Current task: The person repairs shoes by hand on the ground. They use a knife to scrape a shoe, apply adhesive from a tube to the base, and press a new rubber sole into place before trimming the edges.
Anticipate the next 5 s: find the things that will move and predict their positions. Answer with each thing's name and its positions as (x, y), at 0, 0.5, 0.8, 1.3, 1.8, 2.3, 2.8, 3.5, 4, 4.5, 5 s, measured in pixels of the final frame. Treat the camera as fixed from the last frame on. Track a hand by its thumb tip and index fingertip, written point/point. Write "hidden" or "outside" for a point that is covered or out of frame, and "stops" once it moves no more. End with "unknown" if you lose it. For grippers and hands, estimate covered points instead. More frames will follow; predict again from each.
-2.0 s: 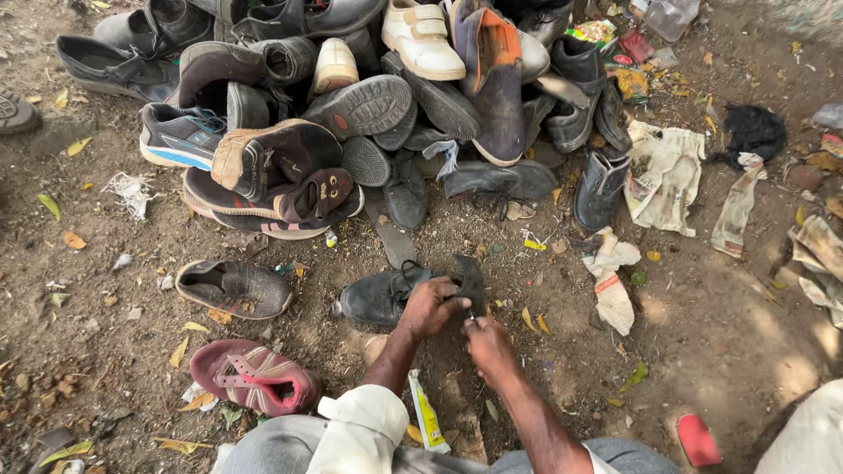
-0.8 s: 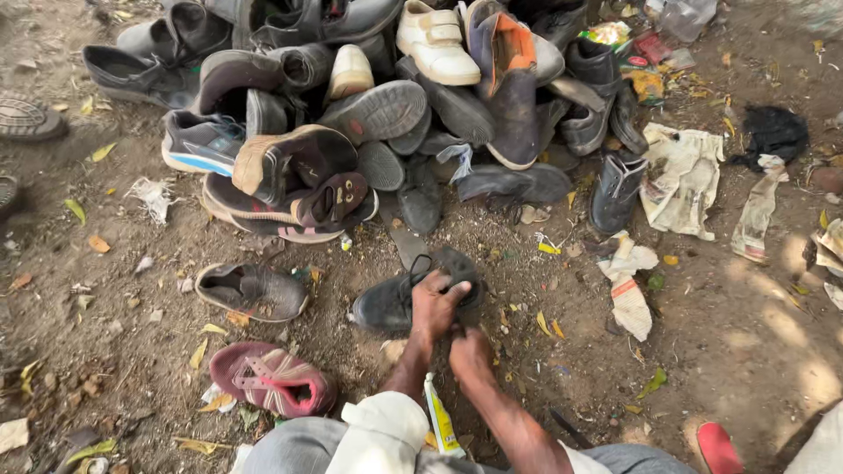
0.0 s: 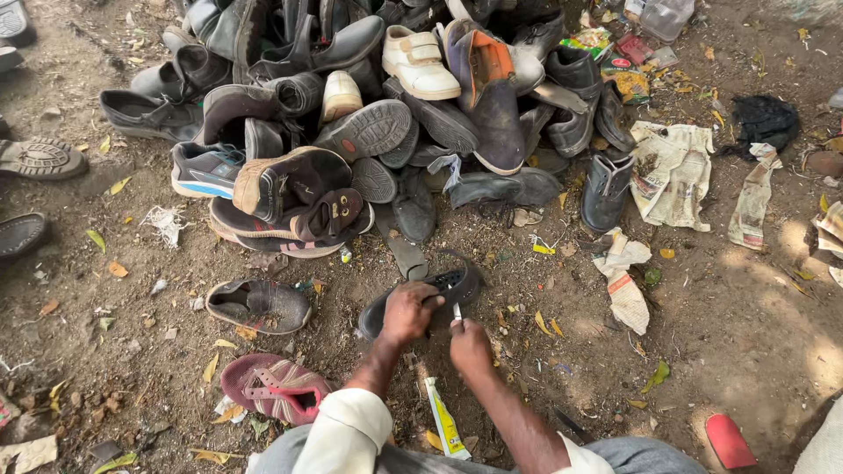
small metal knife: (457, 313) (446, 319) (448, 319) (443, 327) (440, 329) (436, 330) (447, 336) (458, 317) (453, 316) (440, 313) (441, 313)
black lace-up shoe: (419, 296) (429, 290) (425, 292) (427, 291) (421, 291) (420, 278) (424, 280) (431, 298) (419, 301) stops
left hand: (442, 300)/(440, 293) (438, 293)/(437, 290) (439, 295)/(437, 289) (440, 294)/(438, 291) (431, 286)/(429, 285) (427, 282)/(428, 286) (444, 296)/(436, 275) (460, 300)/(440, 282) (430, 290)/(424, 293) (430, 290)/(417, 302) (431, 297)/(424, 297)
right hand: (456, 325)/(453, 336) (442, 329)/(439, 340) (445, 333)/(443, 345) (438, 331)/(434, 339) (434, 338)/(426, 345) (432, 337)/(432, 345) (445, 355)/(440, 368) (457, 320)/(456, 324) (461, 335)/(459, 346) (444, 329)/(444, 341) (443, 322)/(449, 326)

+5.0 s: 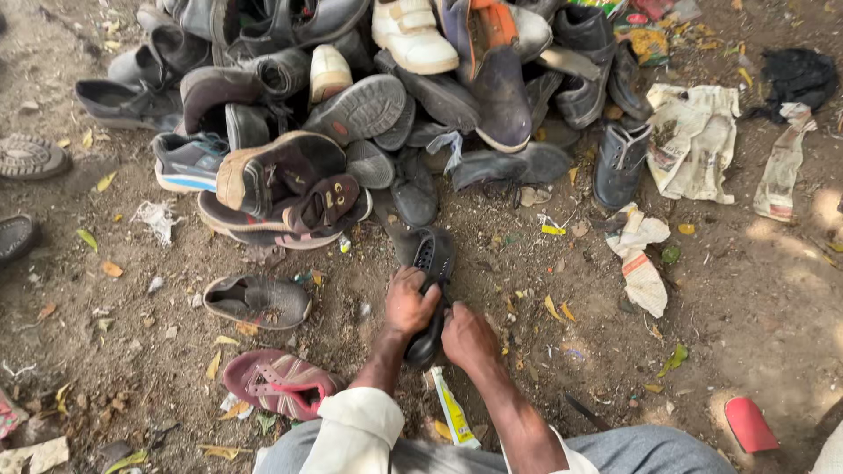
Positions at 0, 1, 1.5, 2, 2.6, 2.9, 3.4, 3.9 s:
small metal knife: (447, 302) (456, 348) (448, 367) (468, 336) (476, 331) (475, 340) (459, 350) (468, 322)
black lace-up shoe: (425, 296) (434, 290) (432, 290) (408, 318) (404, 304) (404, 305) (408, 307) (411, 328)
left hand: (436, 286)/(428, 286) (445, 283)/(435, 286) (444, 275)/(435, 279) (416, 296)/(373, 296) (458, 310)/(447, 301) (459, 308)/(447, 296) (459, 305)/(448, 299) (438, 280)/(429, 285)
right hand: (449, 311)/(456, 315) (459, 353)/(452, 365) (452, 383)/(445, 396) (472, 341)/(471, 349) (478, 343)/(482, 349) (478, 350)/(475, 367) (459, 357)/(458, 369) (468, 335)/(464, 342)

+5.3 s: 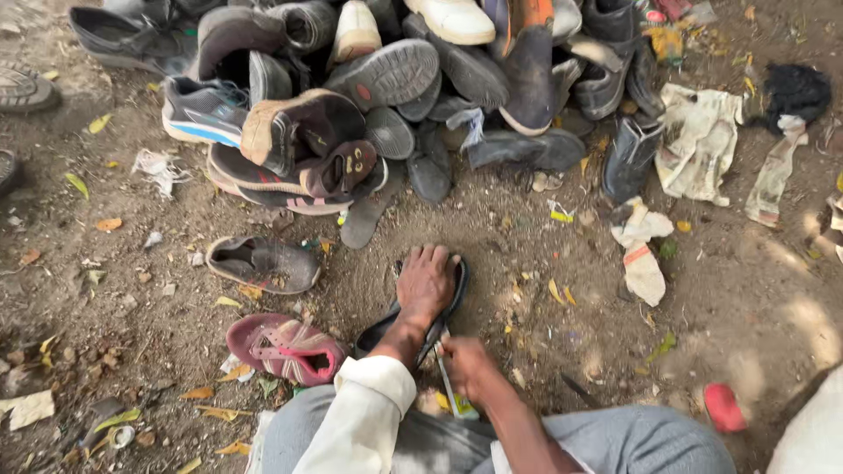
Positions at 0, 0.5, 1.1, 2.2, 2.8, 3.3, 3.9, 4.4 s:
small metal knife: (444, 334) (435, 346) (467, 323) (475, 313) (507, 301) (479, 289) (469, 316) (494, 311)
black lace-up shoe: (415, 309) (418, 309) (414, 256) hidden hidden hidden hidden hidden
black rubber sole: hidden hidden (431, 322) (431, 322) (463, 296) hidden hidden hidden
dusty dark grey lace-up shoe: (429, 165) (429, 165) (429, 165) (429, 165) (429, 165) (429, 165) (431, 146) (461, 232)
left hand: (456, 258)/(446, 257) (456, 260)/(449, 257) (389, 211)/(384, 214) (369, 360)/(352, 337) (464, 338)/(440, 313) (173, 225)/(148, 210) (456, 175)/(421, 158) (484, 274)/(444, 255)
right hand: (444, 336)/(440, 351) (440, 345)/(436, 361) (477, 343)/(480, 348) (484, 329)/(493, 327) (520, 314)/(520, 314) (504, 312)/(506, 308) (491, 330)/(496, 330) (512, 318)/(517, 313)

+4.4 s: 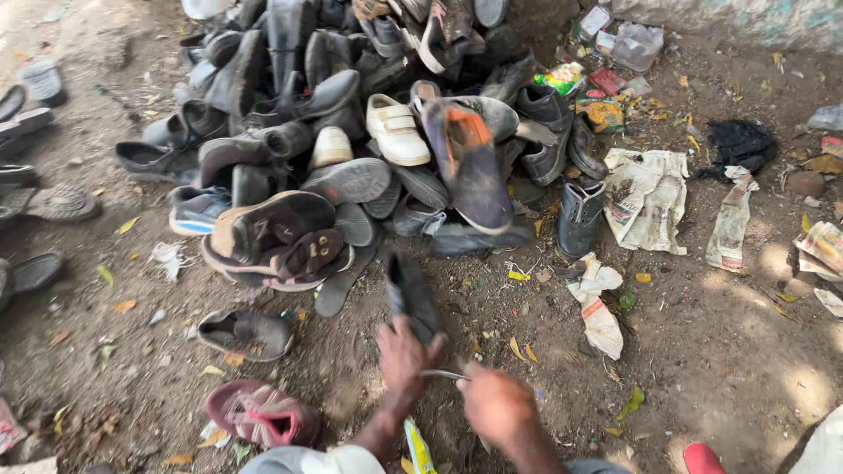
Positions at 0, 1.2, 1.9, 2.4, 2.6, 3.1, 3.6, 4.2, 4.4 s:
small metal knife: (444, 375) (420, 364) (423, 353) (424, 366) (436, 354) (439, 370) (434, 360) hidden hidden
dusty dark grey lace-up shoe: (412, 300) (428, 330) (431, 329) (438, 320) (439, 323) (439, 328) (435, 324) (443, 316) (443, 323)
left hand: (440, 338)/(403, 322) (405, 357)/(394, 356) (416, 372)/(417, 368) (428, 358)/(425, 355) (430, 365)/(428, 365) (428, 355)/(427, 348) (425, 354)/(425, 350) (419, 337)/(419, 338) (420, 339)/(420, 339)
right hand: (460, 381)/(468, 377) (435, 383)/(445, 384) (430, 375)/(438, 369) (442, 394)/(453, 388) (441, 367)/(445, 369) (447, 399)/(453, 399) (437, 374)/(441, 374) (437, 373)/(441, 373) (440, 386)/(447, 381)

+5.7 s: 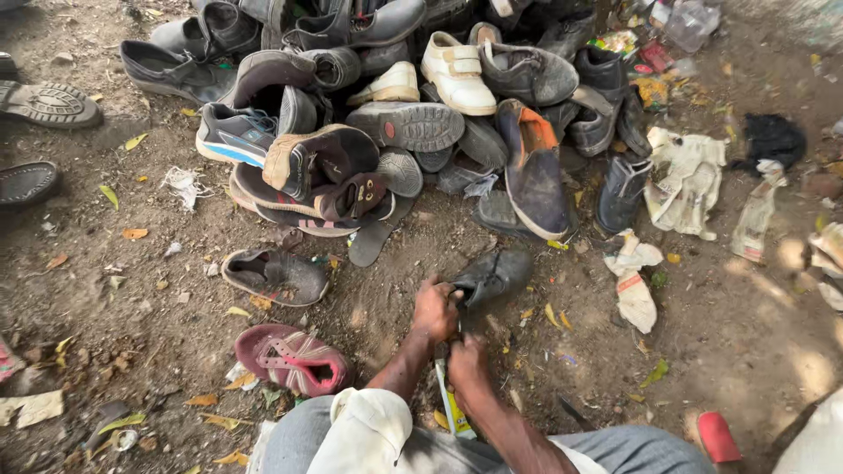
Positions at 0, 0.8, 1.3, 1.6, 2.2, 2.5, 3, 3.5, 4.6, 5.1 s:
small metal knife: (460, 325) (468, 337) (472, 343) (492, 338) (495, 335) (502, 341) (492, 339) (487, 335) hidden (474, 332)
dusty dark grey lace-up shoe: (489, 280) (483, 266) (492, 279) (489, 266) (481, 265) (480, 267) (481, 259) (480, 257) (462, 263) (405, 318)
left hand: (462, 293)/(458, 289) (464, 290)/(461, 292) (467, 345)/(475, 337) (501, 330)/(501, 325) (512, 320)/(513, 311) (515, 313)/(516, 307) (514, 305)/(512, 302) (514, 301)/(511, 300) (492, 302)/(501, 292) (475, 321)/(464, 304)
right hand: (459, 340)/(456, 332) (450, 354)/(439, 355) (471, 342)/(468, 345) (491, 349)/(483, 352) (487, 349)/(480, 359) (497, 346)/(492, 353) (488, 351)/(487, 354) (479, 345)/(474, 354) (469, 339)/(460, 348) (475, 333)/(476, 340)

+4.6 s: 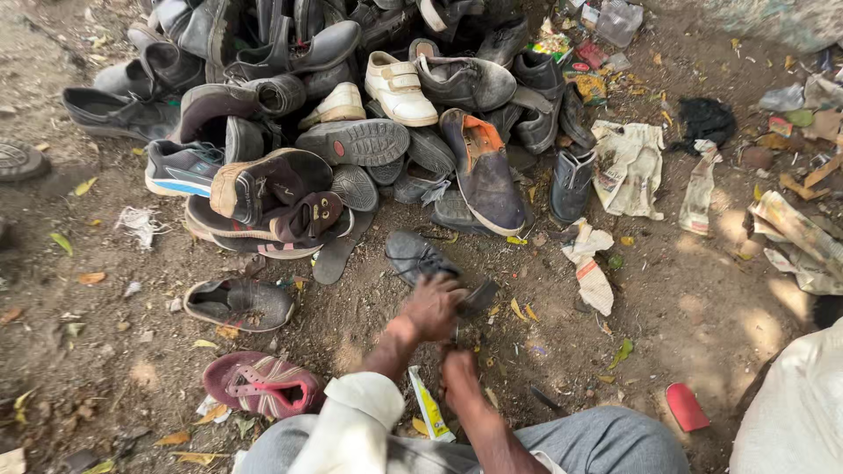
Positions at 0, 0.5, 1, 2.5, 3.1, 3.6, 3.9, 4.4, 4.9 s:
small metal knife: hidden (451, 334) (447, 327) (427, 350) (423, 347) (412, 354) (415, 358) (411, 351) (416, 371)
dusty dark grey lace-up shoe: (425, 267) (374, 329) (379, 325) (390, 326) (391, 318) (395, 309) (401, 325) (391, 324) (390, 319)
left hand: (458, 302)/(466, 292) (442, 322)/(431, 308) (445, 309)/(432, 311) (440, 302)/(424, 293) (440, 291)/(422, 292) (440, 288)/(424, 288) (432, 331)/(418, 284) (419, 316)/(388, 282) (420, 313)/(393, 282)
right hand: (445, 342)/(438, 351) (452, 335)/(454, 342) (442, 339)/(448, 344) (426, 361)/(431, 372) (423, 353)/(425, 362) (414, 363)/(412, 372) (413, 363)/(410, 372) (417, 351)/(412, 366) (418, 374)/(415, 385)

